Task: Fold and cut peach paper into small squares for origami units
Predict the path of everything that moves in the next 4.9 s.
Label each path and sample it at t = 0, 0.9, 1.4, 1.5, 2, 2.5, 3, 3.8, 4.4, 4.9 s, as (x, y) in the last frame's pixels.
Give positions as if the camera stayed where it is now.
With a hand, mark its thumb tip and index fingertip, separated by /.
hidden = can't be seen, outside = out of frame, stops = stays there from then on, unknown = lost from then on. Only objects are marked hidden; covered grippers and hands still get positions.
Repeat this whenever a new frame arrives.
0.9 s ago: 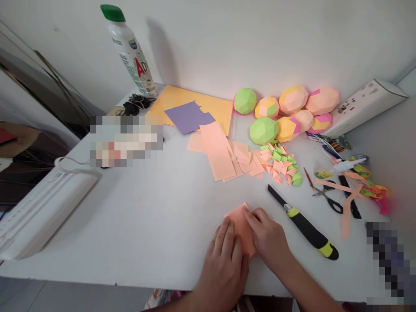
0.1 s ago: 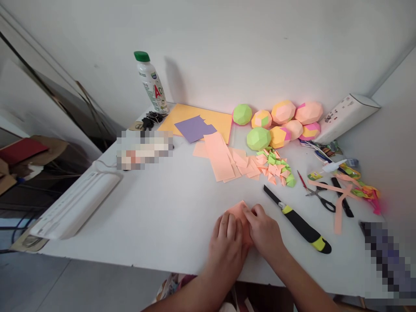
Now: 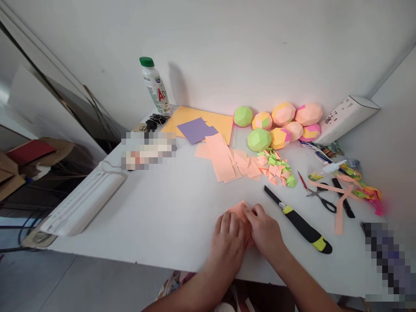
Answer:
left hand: (242, 232)/(240, 217) (250, 244)/(248, 216) (244, 239)/(245, 218) (245, 241)/(245, 218) (243, 244)/(246, 223) (242, 249)/(240, 250) (232, 227)/(236, 226) (229, 231)/(235, 235) (229, 228)/(236, 221) (228, 227)/(235, 223)
right hand: (253, 219)/(243, 204) (254, 224)/(248, 212) (255, 230)/(249, 214) (257, 231)/(251, 215) (265, 245)/(255, 241) (260, 247)/(254, 250) (255, 222)/(253, 228) (249, 213)/(247, 211) (248, 214)/(246, 219) (247, 213)/(245, 219)

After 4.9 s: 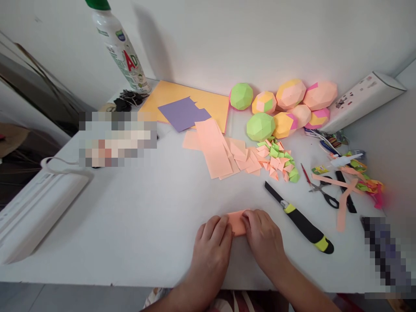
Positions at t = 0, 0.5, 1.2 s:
left hand: (225, 234)/(233, 228) (225, 230)/(232, 232) (227, 230)/(232, 240)
right hand: (247, 216)/(244, 221) (246, 217)/(245, 219) (251, 218)/(256, 205)

